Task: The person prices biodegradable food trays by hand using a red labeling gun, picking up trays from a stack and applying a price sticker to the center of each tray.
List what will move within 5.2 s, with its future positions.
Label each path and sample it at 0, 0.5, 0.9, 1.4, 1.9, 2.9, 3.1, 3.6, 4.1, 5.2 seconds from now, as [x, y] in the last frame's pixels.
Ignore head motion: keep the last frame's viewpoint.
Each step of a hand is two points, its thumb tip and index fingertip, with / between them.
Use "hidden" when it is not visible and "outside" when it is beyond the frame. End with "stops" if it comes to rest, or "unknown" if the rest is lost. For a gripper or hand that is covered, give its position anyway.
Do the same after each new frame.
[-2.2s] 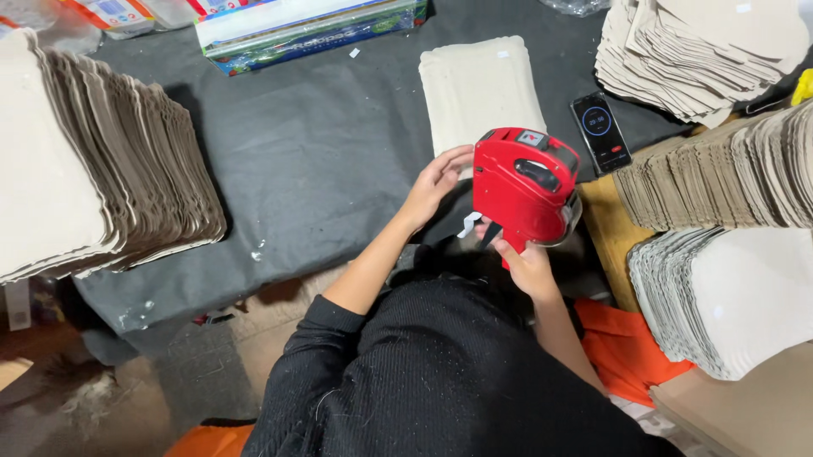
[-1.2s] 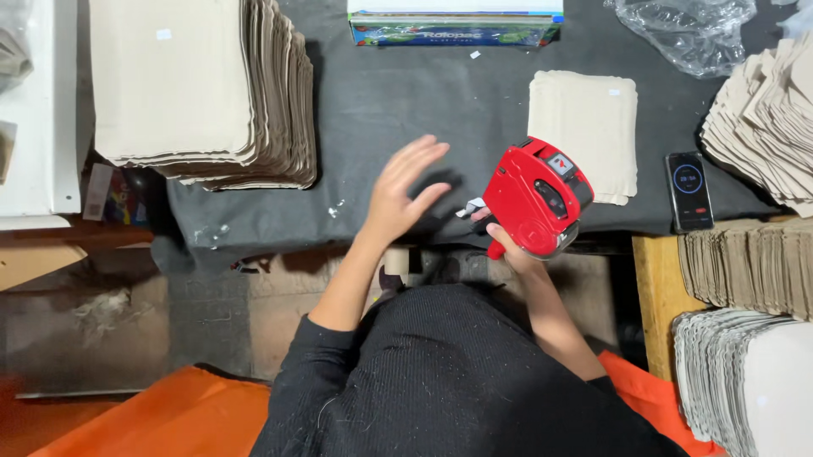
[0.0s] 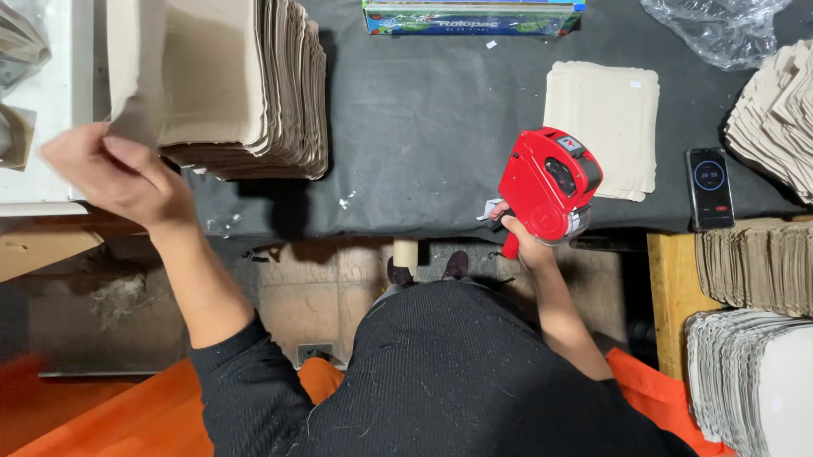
red labeling gun: [549, 185] [558, 188] [572, 193] [550, 161] [523, 141] [515, 175] [523, 191] [547, 201] [561, 207] [601, 227]
beige food tray: [137, 51] [231, 67] [415, 101] [465, 140] [465, 140] [465, 140] [465, 140] [465, 140] [465, 140] [523, 92]
left hand: [97, 138]/[117, 143] [163, 128]/[150, 109] [331, 133]/[329, 132] [412, 198]/[400, 220] [452, 173]/[433, 133] [455, 164]/[443, 126] [457, 169]/[446, 134] [470, 203]/[477, 156] [468, 181]/[466, 146] [470, 136]/[486, 106]
right hand: [504, 218]/[495, 213] [512, 220]/[505, 216] [524, 218]/[524, 212] [511, 190]/[512, 196] [491, 171]/[504, 168] [496, 216]/[503, 223] [497, 233]/[505, 235] [516, 236]/[512, 236] [528, 239]/[521, 239] [553, 259]/[555, 252]

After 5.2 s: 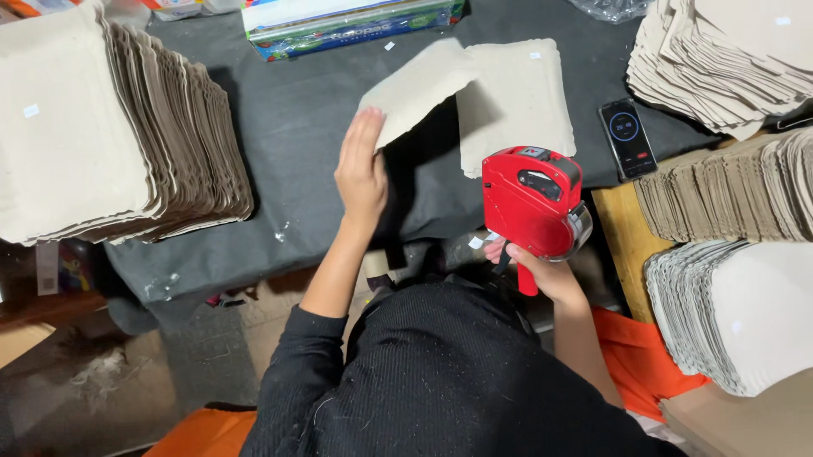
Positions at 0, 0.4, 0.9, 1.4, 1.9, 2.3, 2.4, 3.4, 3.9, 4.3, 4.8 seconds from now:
red labeling gun: [532, 202] [540, 211] [515, 196] [466, 181] [451, 177] [445, 182] [445, 182] [447, 179] [445, 184] [449, 185] [488, 172]
beige food tray: [417, 91] [517, 95] [516, 101] stops
beige food tray: [53, 124] [53, 124] [53, 124] [53, 124] [53, 124] [47, 124] [36, 125] [54, 136] [24, 130] [27, 100] [363, 107]
left hand: [377, 146]/[384, 113] [499, 140]/[520, 120] [491, 164]/[505, 126] [222, 175]/[181, 159] [168, 207]/[153, 195] [95, 177]/[101, 178] [83, 174]/[86, 174] [170, 188]/[144, 181] [78, 169]/[84, 170] outside [312, 192]/[318, 186]
right hand: [494, 244]/[498, 234] [505, 252]/[499, 244] [493, 243]/[482, 242] [447, 233]/[444, 228] [439, 227]/[430, 226] [438, 229]/[428, 231] [438, 229]/[428, 229] [440, 226]/[434, 222] [435, 230]/[431, 225] [442, 230]/[432, 229] [457, 212]/[461, 221]

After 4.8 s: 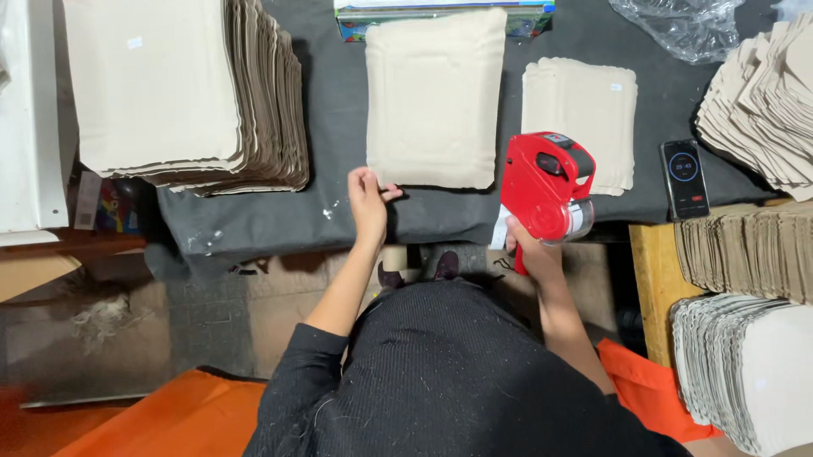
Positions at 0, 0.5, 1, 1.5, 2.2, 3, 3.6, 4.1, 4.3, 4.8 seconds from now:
red labeling gun: [546, 187] [525, 150] [481, 123] [496, 188] [534, 192] [554, 226] [572, 223] [531, 195] [512, 176] [497, 171]
beige food tray: [433, 102] [443, 144] [443, 144] [443, 144] [443, 144] [507, 100] [587, 114] stops
beige food tray: [152, 74] [152, 74] [152, 74] [152, 74] [152, 74] [152, 74] [152, 74] [152, 74] [154, 71] [105, 58]
left hand: [366, 176]/[372, 171] [408, 184]/[395, 171] [441, 178]/[428, 139] [442, 178]/[428, 138] [449, 220]/[438, 160] [488, 152]/[481, 117] [536, 182]/[543, 150] [298, 142]/[269, 116] [244, 149]/[223, 136] [109, 119]/[126, 113]
right hand: [507, 221]/[508, 230] [494, 186]/[494, 186] [460, 159]/[472, 171] [477, 222]/[490, 237] [487, 227]/[506, 225] [517, 254]/[515, 252] [515, 241]/[520, 247] [492, 226]/[490, 218] [480, 213]/[480, 208] [473, 209]/[468, 206]

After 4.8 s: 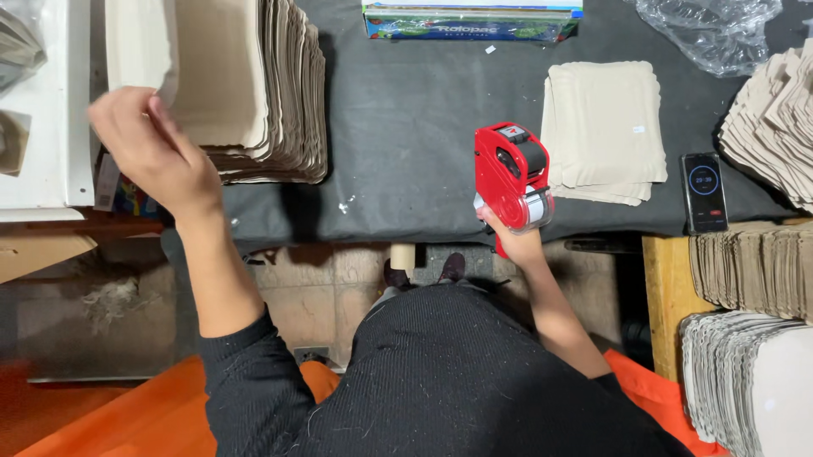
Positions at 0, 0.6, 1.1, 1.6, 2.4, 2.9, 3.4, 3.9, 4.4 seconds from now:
red labeling gun: [512, 175] [525, 179] [527, 175] [512, 162] [497, 126] [500, 161] [516, 202] [534, 170] [531, 156]
beige food tray: [142, 44] [376, 31] [450, 129] [465, 125] stops
left hand: [142, 103]/[157, 99] [267, 92]/[279, 93] [385, 173]/[393, 174] [423, 181]/[398, 151] [465, 174]/[454, 135] [468, 173]/[451, 133] [470, 191]/[450, 133] stops
right hand: [486, 212]/[481, 209] [493, 208]/[496, 205] [495, 204]/[498, 202] [479, 195]/[489, 193] [470, 153]/[475, 174] [479, 194]/[483, 217] [485, 232]/[490, 239] [494, 201]/[497, 205] [494, 180]/[496, 199]

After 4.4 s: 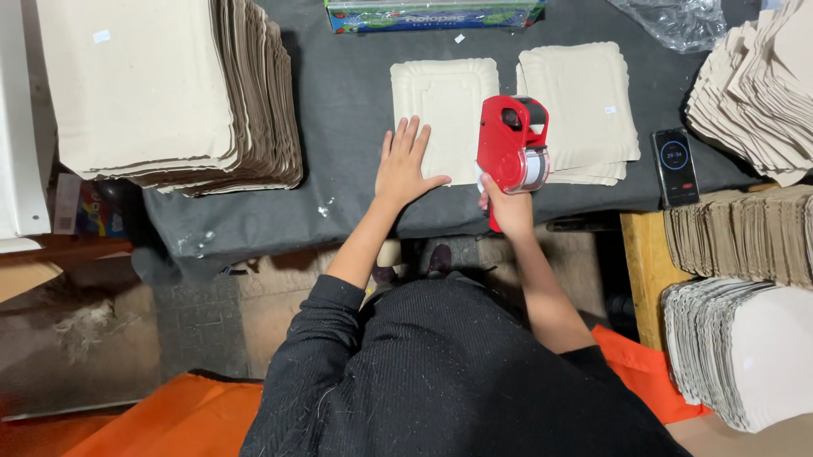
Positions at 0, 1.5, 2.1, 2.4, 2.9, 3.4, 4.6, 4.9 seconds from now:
red labeling gun: [512, 145] [504, 178] [505, 188] [509, 185] [520, 182] [583, 203] [412, 147] [361, 142]
beige food tray: [446, 122] [446, 122] [446, 122] [446, 122] [464, 84] [592, 98] [581, 108] [581, 108]
left hand: [453, 182]/[428, 126] [455, 186]/[429, 126] [456, 177]/[446, 132] [452, 176]/[447, 132] [434, 140]/[422, 106] [539, 147]/[537, 109] [255, 153]/[234, 138] [247, 145]/[229, 138]
right hand: [478, 172]/[480, 190] [485, 214]/[492, 226] [478, 222]/[479, 225] [473, 217]/[478, 221] [486, 218]/[486, 218] [532, 228]/[534, 224] [403, 198]/[395, 197] [357, 198]/[349, 188]

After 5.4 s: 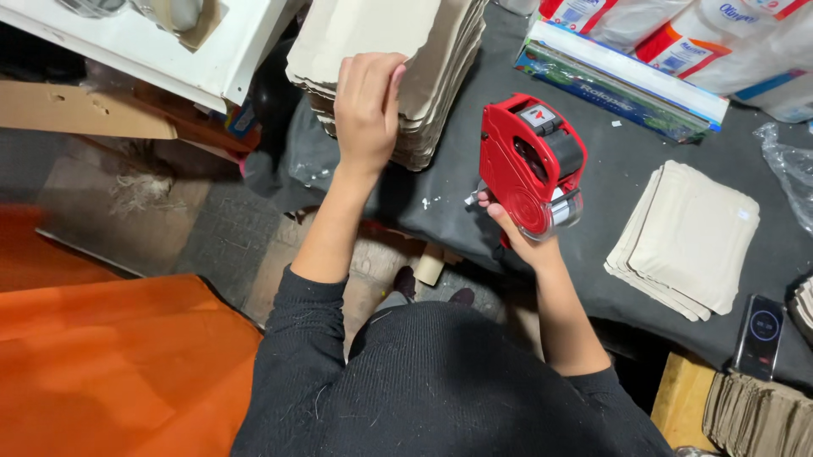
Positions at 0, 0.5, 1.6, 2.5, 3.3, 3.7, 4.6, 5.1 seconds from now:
red labeling gun: [530, 165] [650, 262] [614, 239] [601, 194] [571, 270] [591, 274] [613, 280] [619, 297]
beige food tray: [366, 28] [605, 91] [557, 190] [557, 190] [557, 190] [557, 190] [578, 170] [598, 159]
left hand: [398, 68]/[404, 62] [483, 86]/[490, 96] [515, 202]/[514, 178] [541, 219]/[546, 179] [533, 247]/[547, 193] [526, 248]/[542, 204] [533, 228]/[559, 201] [567, 197]/[581, 180]
right hand: [491, 205]/[488, 189] [583, 263]/[583, 252] [572, 249]/[575, 257] [562, 211]/[559, 235] [538, 286]/[532, 303] [539, 283]/[548, 283] [564, 290]/[565, 283] [563, 299]/[569, 292]

